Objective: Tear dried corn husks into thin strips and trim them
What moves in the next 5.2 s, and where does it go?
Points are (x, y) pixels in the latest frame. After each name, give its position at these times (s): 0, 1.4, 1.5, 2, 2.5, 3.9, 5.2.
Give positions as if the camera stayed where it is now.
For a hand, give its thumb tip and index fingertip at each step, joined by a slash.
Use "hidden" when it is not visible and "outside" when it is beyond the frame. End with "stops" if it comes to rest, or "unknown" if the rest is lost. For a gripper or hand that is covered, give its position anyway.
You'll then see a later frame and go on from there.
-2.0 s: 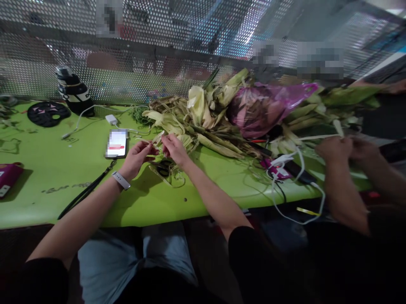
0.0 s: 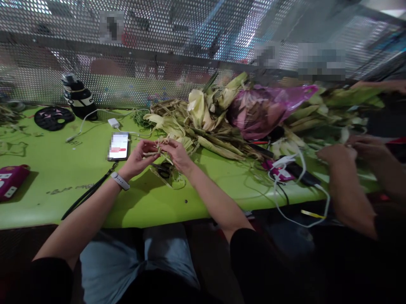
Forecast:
pale green corn husk piece: (159, 147) (148, 142) (148, 142) (130, 136) (131, 133) (157, 149) (154, 146)
left hand: (159, 157)/(155, 147) (143, 141)/(144, 141) (143, 142)/(144, 140) (127, 129)/(125, 133) (134, 135)/(130, 137) (156, 152)/(152, 153) (155, 153)/(152, 153)
right hand: (160, 145)/(158, 143) (159, 144)/(161, 145) (159, 144)/(162, 144) (174, 135)/(174, 136) (161, 147)/(155, 146) (155, 153)/(160, 149) (156, 150)/(160, 149)

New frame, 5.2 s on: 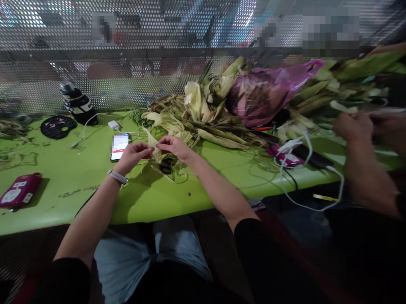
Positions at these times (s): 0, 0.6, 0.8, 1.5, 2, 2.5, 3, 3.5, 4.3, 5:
pale green corn husk piece: (153, 144) (152, 145) (148, 157) (125, 134) (130, 132) (112, 130) (120, 127) (138, 130) (138, 140) (125, 135)
black-handled scissors: (163, 165) (163, 165) (163, 165) (163, 165) (163, 165) (164, 163) (186, 151) (166, 143) (171, 134) (158, 147)
left hand: (154, 151)/(151, 151) (152, 156)/(151, 157) (151, 157)/(148, 158) (133, 139)/(133, 140) (138, 136)/(137, 136) (112, 126)/(112, 130) (129, 134)/(128, 133) (135, 138)/(139, 138) (140, 140)/(141, 140) (124, 131)/(123, 133)
right hand: (155, 147)/(159, 146) (149, 152)/(155, 151) (146, 157)/(151, 156) (222, 106)/(213, 112) (156, 146)/(156, 143) (170, 168)/(170, 165) (191, 154)/(192, 151) (169, 148)/(169, 155) (168, 137)/(172, 141) (157, 152)/(160, 156)

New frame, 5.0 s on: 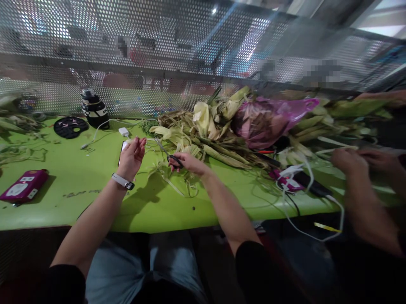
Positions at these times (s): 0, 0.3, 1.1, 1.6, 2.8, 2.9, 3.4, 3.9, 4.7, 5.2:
pale green corn husk piece: (140, 141) (146, 135) (155, 142) (155, 142) (157, 146) (157, 146) (157, 143) (165, 152) (162, 155) (164, 156)
black-handled scissors: (169, 156) (173, 152) (175, 152) (174, 151) (178, 151) (178, 151) (175, 155) (176, 160) stops
left hand: (139, 137)/(138, 139) (143, 140)/(136, 145) (152, 147)/(144, 148) (153, 148)/(146, 149) (155, 150)/(147, 151) (156, 151)/(147, 151) (154, 149)/(151, 143) (160, 153)/(160, 151) (164, 160)/(162, 147) (163, 156)/(162, 156)
right hand: (168, 161)/(170, 166) (172, 157)/(173, 162) (172, 158)/(173, 162) (172, 157)/(177, 158) (175, 153)/(176, 161) (174, 154)/(177, 160) (173, 158)/(179, 158) (178, 146)/(174, 153) (167, 156)/(168, 158) (166, 155)/(168, 157)

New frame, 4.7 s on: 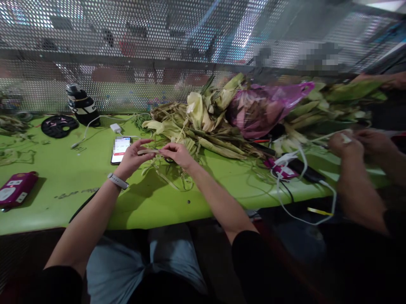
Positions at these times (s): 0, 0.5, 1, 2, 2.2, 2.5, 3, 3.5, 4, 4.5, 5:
pale green corn husk piece: (154, 151) (156, 151) (136, 142) (160, 159) (150, 147) (151, 147) (159, 153) (158, 155) (152, 147) stops
left hand: (156, 156)/(154, 142) (155, 152)/(154, 152) (141, 143)/(139, 142) (161, 165)/(157, 163) (153, 151)/(152, 150) (153, 151)/(150, 153) (162, 159)/(157, 161) (160, 164)/(159, 163) (155, 153)/(153, 154) (155, 151)/(154, 152) (156, 153)/(156, 152)
right hand: (158, 152)/(160, 153) (157, 150)/(160, 153) (170, 149)/(172, 150) (166, 147)/(163, 143) (164, 154)/(158, 150) (156, 162)/(154, 162) (157, 151)/(164, 158) (157, 154)/(163, 158) (159, 162)/(157, 157) (157, 155)/(158, 154) (157, 156)/(159, 151)

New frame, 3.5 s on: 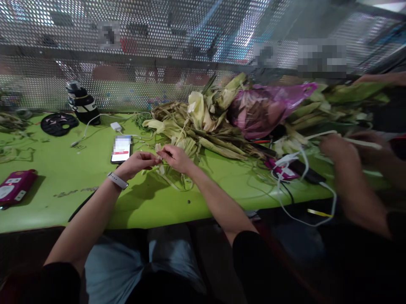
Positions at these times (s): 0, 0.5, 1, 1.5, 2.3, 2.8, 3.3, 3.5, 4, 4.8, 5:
pale green corn husk piece: (159, 155) (152, 147) stops
left hand: (161, 163)/(159, 163) (156, 152)/(153, 154) (155, 150)/(154, 152) (157, 153)/(156, 152) (155, 151)/(153, 145) (154, 150)/(152, 144) (158, 152)/(154, 144) (157, 151)/(153, 142) (157, 150)/(153, 143) (158, 155)/(151, 144) (158, 155)/(152, 144)
right hand: (157, 153)/(163, 158) (159, 162)/(157, 156) (158, 154)/(158, 154) (157, 155)/(160, 151) (158, 157)/(157, 156) (159, 157)/(159, 151) (158, 156)/(159, 156) (158, 153)/(159, 153) (159, 151)/(161, 148) stops

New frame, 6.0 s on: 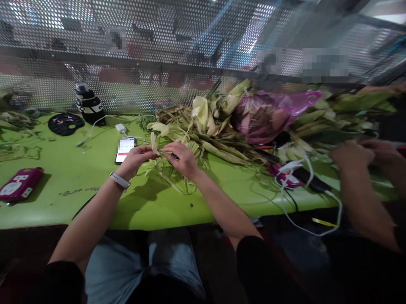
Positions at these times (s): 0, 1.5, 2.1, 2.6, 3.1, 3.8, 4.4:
pale green corn husk piece: (155, 148) (157, 154) (160, 154) stops
left hand: (157, 155)/(157, 152) (158, 159)/(157, 162) (162, 162)/(161, 162) stops
right hand: (165, 155)/(162, 152) (164, 165)/(158, 165) (166, 160)/(163, 160) (165, 159)/(164, 159) stops

